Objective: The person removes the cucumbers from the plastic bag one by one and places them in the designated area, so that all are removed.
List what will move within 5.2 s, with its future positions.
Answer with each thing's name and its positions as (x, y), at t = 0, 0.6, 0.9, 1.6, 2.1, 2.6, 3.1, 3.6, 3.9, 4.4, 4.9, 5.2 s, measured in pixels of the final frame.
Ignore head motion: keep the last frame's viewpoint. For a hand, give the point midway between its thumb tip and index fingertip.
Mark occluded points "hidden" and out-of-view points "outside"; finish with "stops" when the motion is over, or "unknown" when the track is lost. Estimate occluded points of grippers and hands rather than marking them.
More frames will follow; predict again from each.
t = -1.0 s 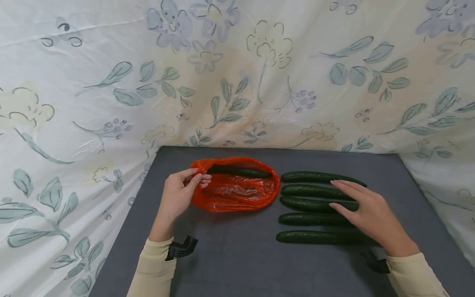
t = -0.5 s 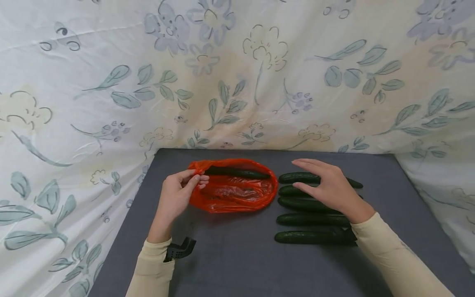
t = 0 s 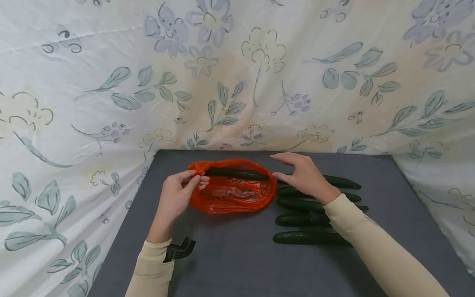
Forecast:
dark green cucumber: (236, 172) (236, 172) (236, 172) (236, 173) (235, 173) (236, 173) (236, 173) (236, 172) (237, 171) (240, 175) (247, 176) (255, 180)
right hand: (273, 167) (258, 168) (254, 169) (247, 175) (248, 176) (250, 177) (249, 176) (248, 172) (250, 171) (254, 175) (267, 177) (280, 180)

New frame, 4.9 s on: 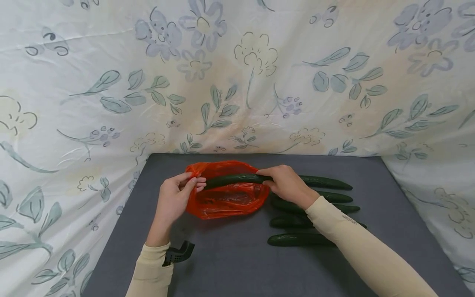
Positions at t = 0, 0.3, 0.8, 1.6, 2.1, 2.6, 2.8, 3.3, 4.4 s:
dark green cucumber: (240, 178) (249, 181) (266, 181) (292, 186) (302, 199) (306, 218) (307, 224) (311, 240) (317, 251)
right hand: (261, 179) (274, 182) (294, 182) (327, 191) (339, 202) (343, 219) (344, 227) (349, 243) (353, 257)

